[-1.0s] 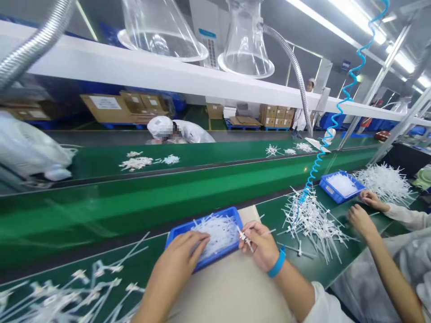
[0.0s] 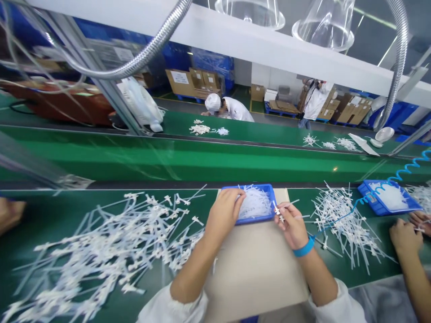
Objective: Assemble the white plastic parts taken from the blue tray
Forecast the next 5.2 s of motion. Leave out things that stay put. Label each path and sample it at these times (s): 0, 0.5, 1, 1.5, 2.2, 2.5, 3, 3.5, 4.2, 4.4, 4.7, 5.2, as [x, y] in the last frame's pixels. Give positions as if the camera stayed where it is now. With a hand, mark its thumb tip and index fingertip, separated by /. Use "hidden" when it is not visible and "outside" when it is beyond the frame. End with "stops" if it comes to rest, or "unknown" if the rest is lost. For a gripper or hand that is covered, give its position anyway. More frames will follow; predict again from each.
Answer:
short translucent plastic tube: [241, 195] [272, 215] [269, 215] [270, 216] [267, 216] stops
left hand: [243, 196]/[245, 197] [270, 218]/[275, 217] [269, 213]/[272, 216] [270, 215]/[273, 219] [269, 214]/[273, 220] [270, 214]/[272, 216] [269, 216]/[272, 219] stops
right hand: [280, 208]/[279, 209] [277, 213]/[278, 211] [274, 215]/[275, 211] [274, 215]/[276, 212] [272, 217]/[273, 216] [273, 215]/[275, 212] [271, 218]/[273, 217] [272, 214]/[274, 213] [273, 216]/[272, 211] stops

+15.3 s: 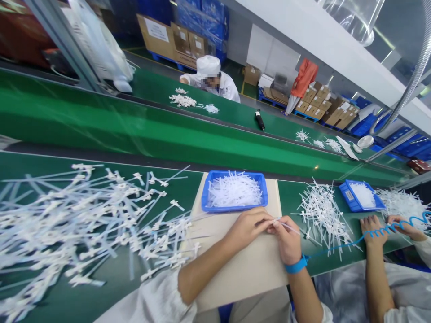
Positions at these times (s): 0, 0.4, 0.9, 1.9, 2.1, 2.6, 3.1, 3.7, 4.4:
white plastic connector with thin tubes: [275, 221] [275, 222] [275, 221] [273, 221] [274, 221] [272, 222] [272, 224] [302, 216] hidden
left hand: [271, 222]/[274, 227] [270, 221]/[272, 225] [270, 220]/[272, 226] [272, 221]/[274, 223] [272, 221]/[274, 223] [272, 223]/[271, 226] [271, 225]/[269, 224] [270, 244]/[271, 221] [211, 263]/[222, 242]
right hand: [274, 224]/[274, 225] [274, 224]/[273, 225] [273, 223]/[272, 224] [277, 222]/[272, 221] [275, 223]/[273, 222] [273, 223]/[270, 224] [273, 225]/[270, 223] [303, 220]/[298, 215] [311, 217]/[304, 207]

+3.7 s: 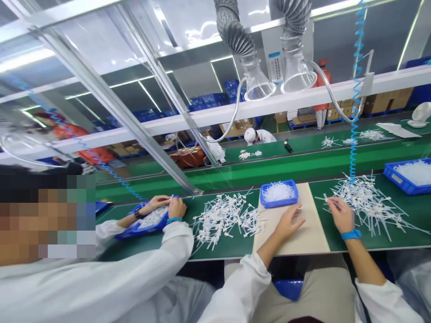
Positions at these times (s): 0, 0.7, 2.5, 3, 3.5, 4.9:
left hand: [304, 220]/[302, 205] [269, 230]/[272, 218] [259, 231]/[263, 225] [257, 231]/[262, 230] [258, 232]/[263, 228] [262, 229]/[261, 234]

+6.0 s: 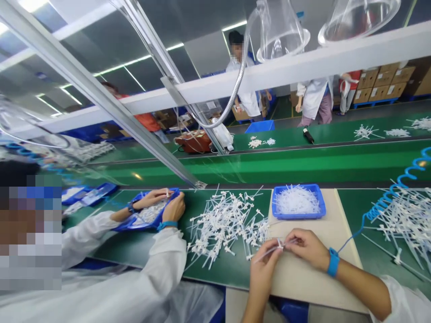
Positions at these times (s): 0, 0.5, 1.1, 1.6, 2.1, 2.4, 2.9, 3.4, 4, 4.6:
right hand: [285, 246]/[285, 246] [284, 248]/[285, 248] [286, 248]/[285, 250] [286, 250]/[287, 251] [285, 244]/[285, 248] [289, 235]/[285, 235] [284, 248]/[284, 250] [287, 247]/[283, 251] [286, 246]/[284, 248] [286, 248]/[284, 252]

